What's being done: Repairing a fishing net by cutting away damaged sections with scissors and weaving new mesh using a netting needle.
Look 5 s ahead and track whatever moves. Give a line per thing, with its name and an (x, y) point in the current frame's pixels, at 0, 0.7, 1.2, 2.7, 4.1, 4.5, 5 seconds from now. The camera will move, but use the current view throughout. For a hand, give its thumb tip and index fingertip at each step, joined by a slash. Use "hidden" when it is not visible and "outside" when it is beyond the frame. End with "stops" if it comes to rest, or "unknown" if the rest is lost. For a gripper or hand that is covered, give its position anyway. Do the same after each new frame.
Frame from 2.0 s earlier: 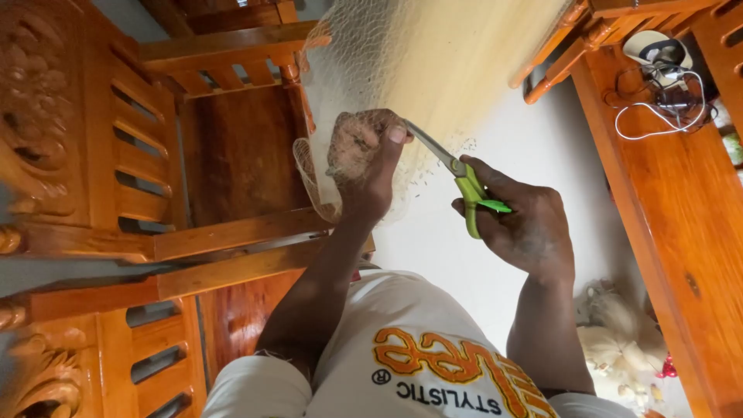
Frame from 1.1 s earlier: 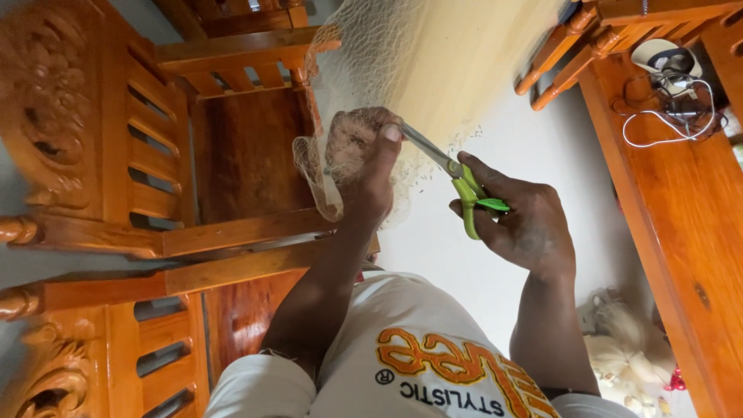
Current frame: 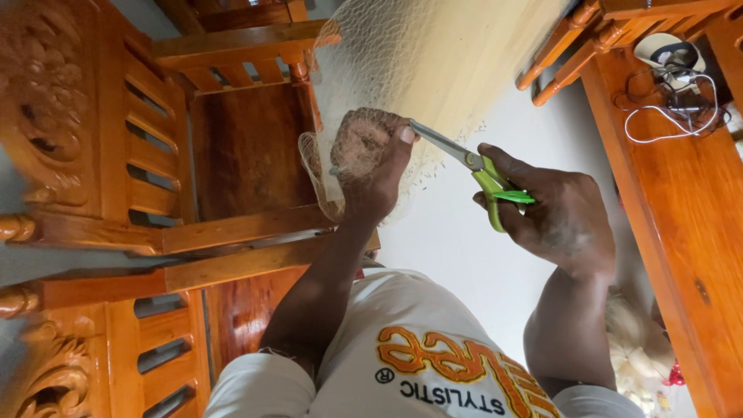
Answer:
green-handled scissors: (476, 164) (483, 160) (499, 121) (491, 95) (519, 127) (481, 158) (478, 158)
green plastic netting needle: (513, 197) (523, 195) (508, 160) (505, 142) (530, 166) (498, 187) (495, 188)
cream-colored fishing net: (404, 87) (404, 85) (425, 77) (411, 74) (426, 75) stops
left hand: (406, 139)/(403, 129) (406, 130)/(407, 133) (400, 127)/(423, 112) (391, 127)/(405, 131) (439, 141)/(417, 135) (428, 135)/(408, 128) (437, 138)/(413, 130)
right hand: (499, 195)/(485, 148) (507, 198)/(485, 154) (452, 149)/(476, 119) (433, 122)/(470, 82) (472, 142)/(505, 111) (468, 166)/(491, 131) (466, 167)/(487, 135)

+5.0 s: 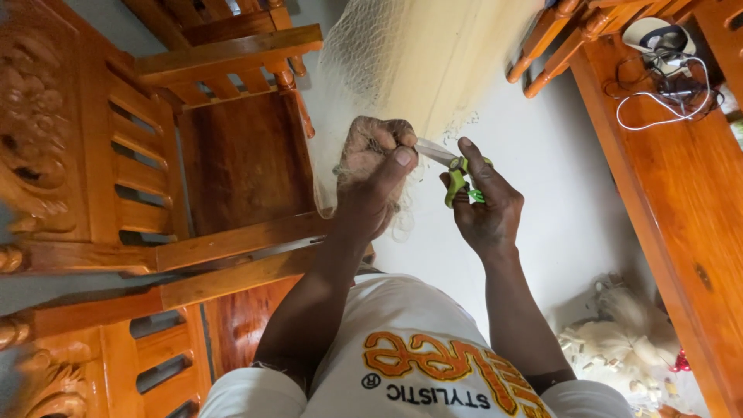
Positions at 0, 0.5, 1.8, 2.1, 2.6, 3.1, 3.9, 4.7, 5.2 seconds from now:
green-handled scissors: (457, 166) (457, 167) (485, 156) (428, 147) (500, 114) (508, 141) (457, 173) (445, 170) (452, 169)
green plastic netting needle: (476, 195) (476, 195) (502, 192) (462, 177) (523, 153) (522, 182) (485, 205) (473, 202) (480, 201)
cream-colored fishing net: (397, 88) (395, 88) (393, 92) (397, 92) (405, 99) (392, 97) (384, 98) (371, 108) (375, 109)
left hand: (409, 152)/(386, 145) (414, 152)/(390, 148) (391, 142)/(391, 136) (392, 145)/(399, 148) (380, 146)/(404, 148) (402, 160)/(370, 140) (395, 138)/(382, 121) (387, 137)/(375, 140) (384, 145)/(374, 142)
right hand: (447, 175)/(464, 143) (445, 177)/(463, 144) (444, 167)/(472, 129) (426, 164)/(429, 127) (451, 139)/(477, 105) (464, 164)/(488, 131) (435, 203)/(447, 161) (437, 195)/(448, 152) (449, 194)/(456, 152)

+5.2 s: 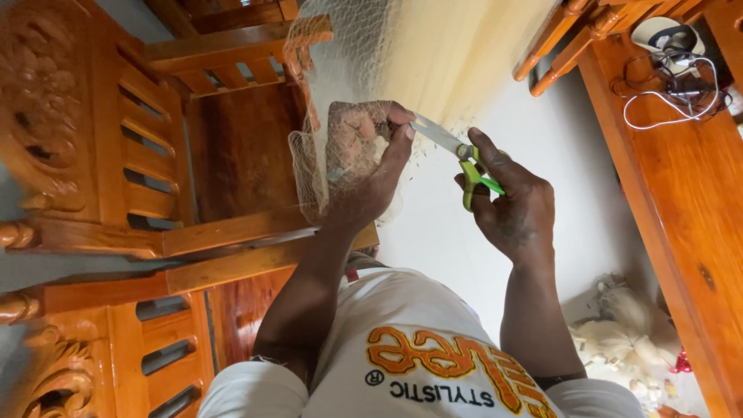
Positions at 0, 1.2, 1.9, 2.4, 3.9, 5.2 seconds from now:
green-handled scissors: (463, 153) (469, 167) (345, 227) (338, 212) (338, 205) (338, 205)
green plastic netting needle: (491, 185) (496, 189) (359, 233) (380, 232) (684, 74) (686, 186)
cream-colored fishing net: (392, 84) (383, 75) (352, 42) (385, 3) (466, 27) (430, 46)
left hand: (399, 121)/(390, 118) (371, 105)/(340, 101) (289, 33)/(297, 15) (354, 56)/(358, 33) (481, 110)/(455, 96) (439, 95)/(426, 87)
right hand: (459, 178)/(468, 135) (469, 192)/(465, 157) (366, 239)/(353, 218) (346, 226)/(338, 210) outside outside

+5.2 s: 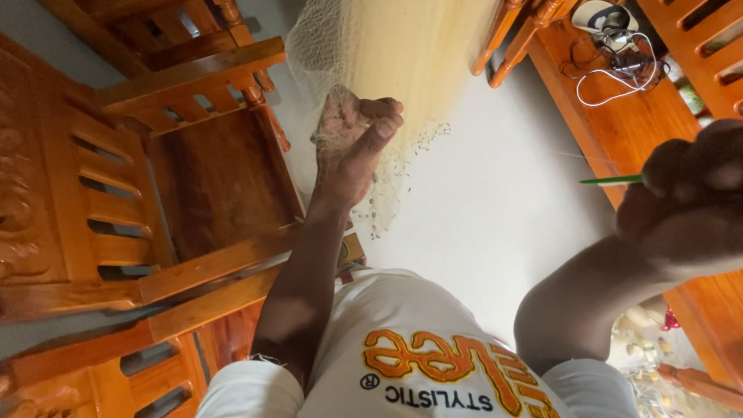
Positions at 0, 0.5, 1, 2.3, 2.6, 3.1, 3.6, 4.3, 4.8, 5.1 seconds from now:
green plastic netting needle: (633, 179) (462, 139) (460, 113) (437, 105) (426, 105) (423, 107) (424, 108) (447, 105) (399, 112) (368, 195)
cream-colored fishing net: (374, 79) (370, 74) (355, 70) (335, 75) (327, 82) (328, 84) (331, 84) (331, 81) (360, 59) (367, 58)
left hand: (390, 125)/(377, 117) (410, 139)/(386, 125) (378, 125)/(371, 107) (337, 115)/(315, 107) (360, 123)/(335, 120) (352, 123)/(352, 127) (358, 125)/(356, 125) (329, 121)/(327, 131) (395, 143)/(351, 89) (386, 111)/(352, 111)
right hand: outside/(719, 180) (424, 146)/(429, 130) (416, 120)/(419, 120) (392, 111)/(396, 116) (386, 110)/(390, 116) (382, 114)/(386, 120) (382, 114)/(386, 120) (392, 106)/(395, 90) (381, 128)/(363, 100) (376, 229)/(346, 266)

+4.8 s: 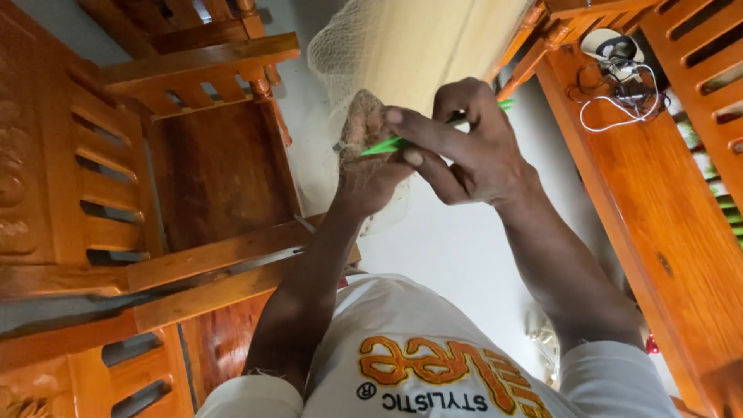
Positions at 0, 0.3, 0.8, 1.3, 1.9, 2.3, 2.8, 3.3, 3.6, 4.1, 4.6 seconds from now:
green plastic netting needle: (432, 130) (395, 211) (425, 176) (459, 124) (454, 185) (449, 163) (434, 146) (469, 126) (444, 123) (440, 140) (656, 143)
cream-colored fishing net: (389, 70) (397, 69) (391, 75) (386, 79) (382, 78) (388, 74) (383, 72) (381, 74) (385, 74) (405, 69) (397, 80)
left hand: (414, 156)/(376, 99) (410, 124)/(375, 121) (414, 124)/(382, 123) (427, 137)/(389, 128) (377, 102)/(370, 118) (423, 131)/(384, 125) (379, 104)/(360, 114) (380, 113)/(375, 124) (385, 107)/(394, 122) (417, 110)/(413, 120) (401, 115)/(415, 115)
right hand: (412, 143)/(398, 115) (400, 247)/(366, 281) (430, 188)/(430, 171) (449, 132)/(439, 112) (439, 183)/(424, 192) (434, 165)/(435, 189) (447, 150)/(441, 128) (442, 121)/(434, 114) (440, 121)/(437, 110) (449, 136)/(449, 113) (678, 145)/(698, 126)

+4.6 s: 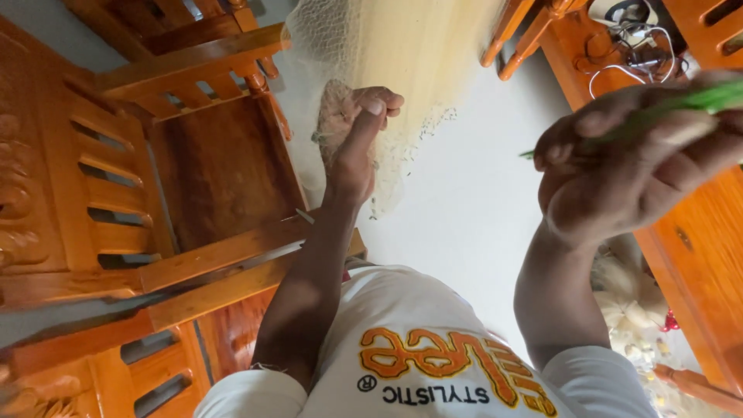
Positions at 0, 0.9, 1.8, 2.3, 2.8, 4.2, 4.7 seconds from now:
green plastic netting needle: (644, 120) (627, 187) (470, 168) (618, 167) (644, 227) (494, 105) (458, 203)
cream-colored fishing net: (371, 67) (367, 77) (382, 77) (394, 66) (385, 78) (398, 75) (412, 68)
left hand: (378, 105)/(394, 103) (391, 115)/(383, 103) (436, 108)/(418, 139) (405, 120)/(391, 111) (401, 131)/(395, 126) (432, 128)/(427, 127) (439, 112)/(439, 116)
right hand: (669, 121)/(690, 99) outside/(718, 210) (441, 162)/(426, 159) (640, 160)/(634, 112) (680, 236)/(709, 233) (432, 169)/(441, 121) (467, 215)/(490, 230)

